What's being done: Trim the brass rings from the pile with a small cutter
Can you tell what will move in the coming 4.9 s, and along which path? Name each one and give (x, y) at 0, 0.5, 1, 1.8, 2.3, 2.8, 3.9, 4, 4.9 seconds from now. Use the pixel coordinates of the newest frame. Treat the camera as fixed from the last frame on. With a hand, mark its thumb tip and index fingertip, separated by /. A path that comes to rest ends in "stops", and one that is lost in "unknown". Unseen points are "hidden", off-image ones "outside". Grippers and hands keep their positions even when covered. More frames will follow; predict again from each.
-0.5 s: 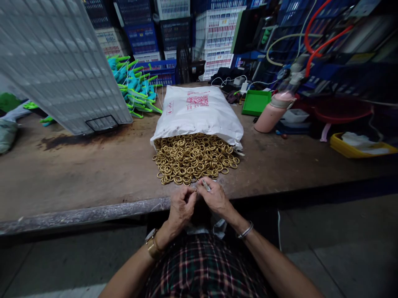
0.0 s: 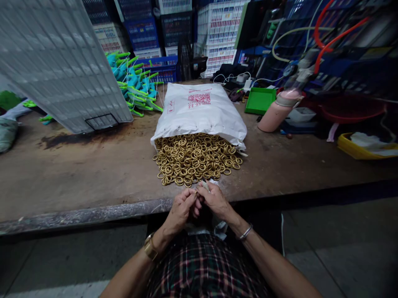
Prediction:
small white-handled cutter: (206, 187) (205, 185) (197, 195) (196, 196) (197, 196) (196, 196) (192, 173) (193, 172) (196, 185)
small bunch of brass rings: (197, 194) (195, 192) (191, 194) (190, 194) (191, 194) (190, 195) (174, 202) (174, 202) hidden
left hand: (198, 193)/(199, 200) (193, 192)/(196, 197) (191, 193)/(192, 198) (190, 194)/(190, 200) (190, 195)/(191, 201) (190, 195)/(191, 201) (178, 192)/(179, 194) (178, 191)/(179, 194) (186, 188)/(189, 195)
right hand: (197, 186)/(199, 193) (198, 186)/(198, 193) (201, 199)/(194, 196) (200, 199)/(195, 199) (201, 200)/(195, 199) (201, 200)/(195, 198) (195, 175)/(194, 170) (196, 173)/(194, 170) (188, 184)/(191, 192)

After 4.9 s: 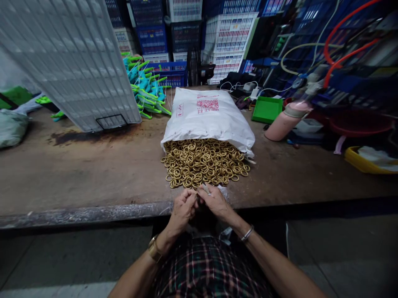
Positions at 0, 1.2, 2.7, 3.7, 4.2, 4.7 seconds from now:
small white-handled cutter: (206, 190) (199, 198) (201, 187) (194, 198) (193, 199) (194, 183)
brass ring: (197, 193) (194, 196) (190, 191) (187, 196) (187, 198) hidden
left hand: (197, 193)/(198, 199) (195, 200)/(194, 207) (190, 191)/(191, 195) (186, 194)/(187, 201) (186, 196)/(186, 204) (176, 198)/(180, 206)
right hand: (198, 189)/(201, 197) (204, 203)/(198, 198) (191, 188)/(193, 193) (197, 202)/(191, 200) (197, 205)/(190, 200) (195, 184)/(193, 184)

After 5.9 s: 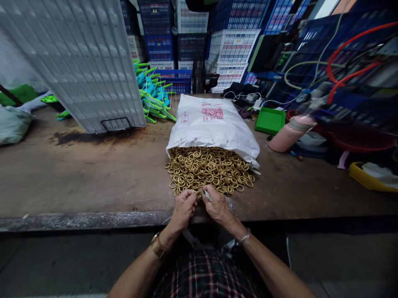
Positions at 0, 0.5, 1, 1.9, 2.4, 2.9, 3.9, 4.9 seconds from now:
small white-handled cutter: (208, 195) (210, 193) (207, 199) (205, 196) (206, 193) (204, 197) (205, 197) (203, 205)
small bunch of brass rings: hidden hidden hidden hidden (190, 209) (190, 209) (190, 218) (187, 218)
brass ring: (199, 195) (201, 196) (202, 197) (199, 197) (194, 198) (194, 203) stops
left hand: (198, 192)/(197, 197) (203, 194)/(202, 201) (200, 196)/(201, 201) (198, 199)/(197, 206) (191, 194)/(194, 201) (193, 197)/(193, 202) (196, 206)/(195, 206) (194, 203)/(192, 206)
right hand: (203, 193)/(202, 194) (203, 191)/(205, 198) (208, 200)/(203, 200) (203, 197)/(201, 201) (197, 195)/(197, 200) (197, 195)/(197, 201) (196, 195)/(197, 202) (202, 205)/(200, 209)

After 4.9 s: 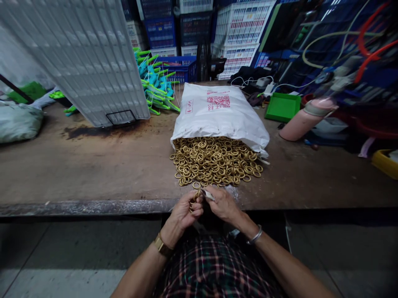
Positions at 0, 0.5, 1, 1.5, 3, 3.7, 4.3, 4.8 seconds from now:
small white-handled cutter: (208, 195) (205, 197) (197, 189) (195, 189) (219, 192) (207, 200) (196, 188) (197, 188)
small bunch of brass rings: (192, 206) (192, 207) (188, 223) (184, 217) (204, 214) (198, 217) (192, 220) (185, 215)
brass ring: (197, 185) (197, 185) hidden hidden (210, 198) (204, 200) hidden hidden
left hand: (199, 193)/(197, 195) (200, 195)/(195, 197) (195, 212)/(197, 207) (189, 203)/(188, 203) (210, 199)/(208, 203) (204, 198)/(203, 202) (196, 203)/(199, 208) (189, 202)/(190, 196)
right hand: (207, 195)/(205, 198) (210, 200)/(204, 197) (201, 192)/(198, 187) (204, 191)/(198, 187) (211, 191)/(213, 200) (212, 204)/(204, 199) (200, 192)/(197, 186) (200, 190)/(200, 185)

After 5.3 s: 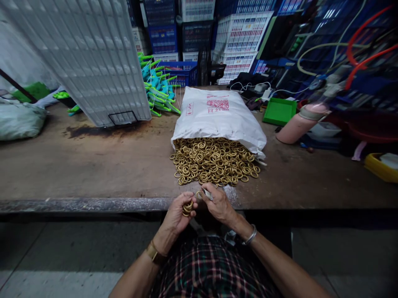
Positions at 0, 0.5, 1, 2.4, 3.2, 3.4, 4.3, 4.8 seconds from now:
small white-handled cutter: (208, 194) (208, 195) (209, 193) (207, 182) (213, 178) (215, 179) (217, 188) (223, 190)
small bunch of brass rings: (187, 209) (186, 204) hidden (190, 213) (192, 204) (197, 200) (199, 194) (205, 199)
brass ring: hidden hidden hidden hidden (203, 179) (203, 183) (208, 187) (214, 193)
left hand: (192, 196)/(192, 195) (199, 197)/(199, 201) (199, 197)/(199, 204) (195, 197)/(197, 204) (198, 190)/(198, 190) (202, 184)/(203, 184) (208, 192)/(207, 196) (217, 196)/(213, 201)
right hand: (202, 194)/(200, 192) (201, 192)/(203, 200) (201, 192)/(203, 199) (210, 186)/(205, 179) (205, 177)/(204, 180) (204, 180)/(205, 183) (209, 185)/(211, 192) (216, 187)/(218, 196)

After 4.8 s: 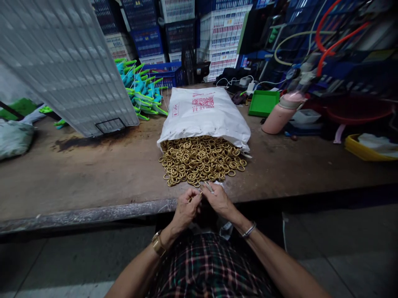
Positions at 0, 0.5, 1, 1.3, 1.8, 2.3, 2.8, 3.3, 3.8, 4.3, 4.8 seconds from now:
small white-handled cutter: (208, 187) (206, 196) (205, 198) (202, 194) (192, 178) (195, 177) (201, 177) (201, 183) (200, 187) (197, 194) (199, 194)
small bunch of brass rings: (191, 199) (193, 201) (194, 203) (196, 204) (181, 214) (177, 209) hidden hidden hidden hidden hidden
brass ring: (200, 191) (202, 194) (199, 196) (200, 201) hidden hidden hidden hidden hidden hidden hidden
brass ring: hidden hidden hidden hidden hidden hidden (197, 179) (191, 187) (191, 189) (191, 191) (191, 195)
left hand: (202, 194)/(200, 199) (202, 195)/(201, 200) (200, 197)/(198, 203) (201, 203)/(198, 210) (187, 198)/(187, 203) (180, 194)/(184, 196) (188, 190)/(188, 190) (188, 186)/(191, 190) (192, 192)/(194, 196) (191, 191)/(191, 198) (192, 198)/(192, 208)
right hand: (202, 185)/(204, 194) (207, 197)/(203, 197) (208, 202)/(201, 199) (205, 200)/(201, 199) (196, 181)/(195, 176) (198, 180)/(197, 177) (197, 176)/(196, 179) (193, 183)/(195, 188) (192, 184)/(195, 191) (200, 196)/(195, 196) (203, 197)/(199, 194)

